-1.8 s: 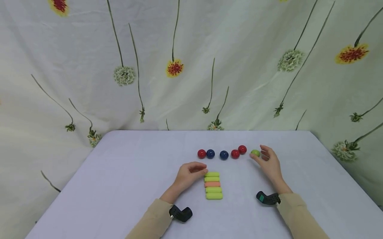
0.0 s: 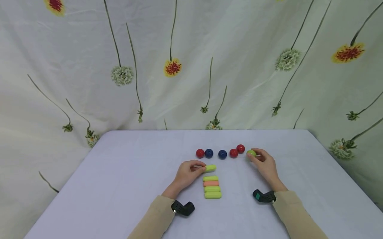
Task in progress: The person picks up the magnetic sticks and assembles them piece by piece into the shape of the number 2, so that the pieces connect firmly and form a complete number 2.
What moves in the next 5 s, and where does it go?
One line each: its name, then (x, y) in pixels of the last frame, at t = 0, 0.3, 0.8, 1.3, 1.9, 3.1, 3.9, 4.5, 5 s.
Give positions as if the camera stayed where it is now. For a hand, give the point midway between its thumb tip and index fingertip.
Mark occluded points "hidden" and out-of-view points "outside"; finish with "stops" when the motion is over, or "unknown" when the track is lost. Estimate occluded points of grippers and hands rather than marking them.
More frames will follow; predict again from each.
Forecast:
green magnetic ball: (251, 155) (248, 156) (242, 161) (235, 166) (232, 168) (228, 169) stops
right hand: (242, 151) (240, 153) (233, 159) (227, 165) (223, 166) (219, 168) stops

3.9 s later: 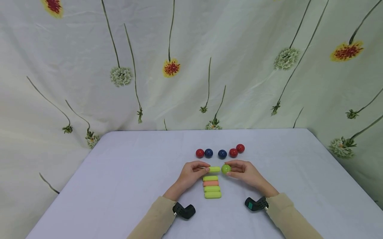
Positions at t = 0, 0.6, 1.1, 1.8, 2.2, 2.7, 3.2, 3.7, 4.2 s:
left hand: (202, 168) (202, 168) (201, 169) (201, 168) (198, 164) (191, 155) (192, 151) stops

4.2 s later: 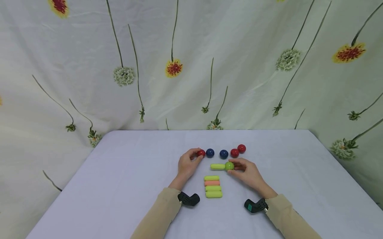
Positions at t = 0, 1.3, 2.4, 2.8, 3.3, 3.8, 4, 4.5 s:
red magnetic ball: (201, 153) (201, 157) (206, 162) stops
left hand: (194, 152) (195, 154) (200, 160) stops

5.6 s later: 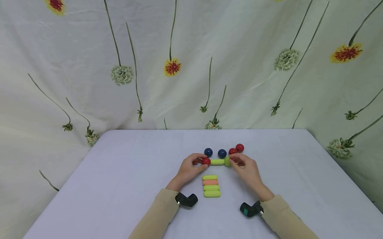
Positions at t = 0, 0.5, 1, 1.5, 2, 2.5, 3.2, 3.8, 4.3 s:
yellow-green magnetic stick: (209, 177) (209, 177) (209, 177) (209, 177) (209, 177) (210, 178) (213, 175) (219, 171) (225, 168)
right hand: (222, 159) (213, 166) (208, 172) (206, 175) (206, 176) (205, 176) (208, 174) (214, 170) (220, 168)

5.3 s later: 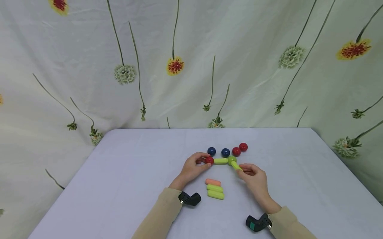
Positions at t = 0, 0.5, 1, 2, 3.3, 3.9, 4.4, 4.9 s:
left hand: (203, 160) (203, 160) (203, 160) (202, 159) (203, 159) (203, 158) (201, 154) (197, 148)

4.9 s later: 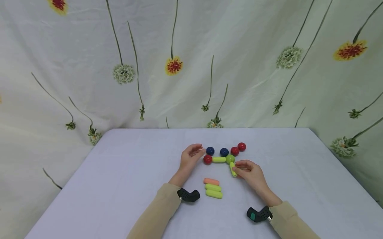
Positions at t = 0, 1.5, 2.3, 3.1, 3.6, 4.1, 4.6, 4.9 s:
dark blue magnetic ball: (210, 151) (210, 150) (206, 148) (213, 159) (218, 168) (222, 172) (223, 174) (226, 176)
left hand: (196, 148) (203, 147) (199, 146) (205, 157) (210, 165) (213, 170) (216, 172) (218, 174)

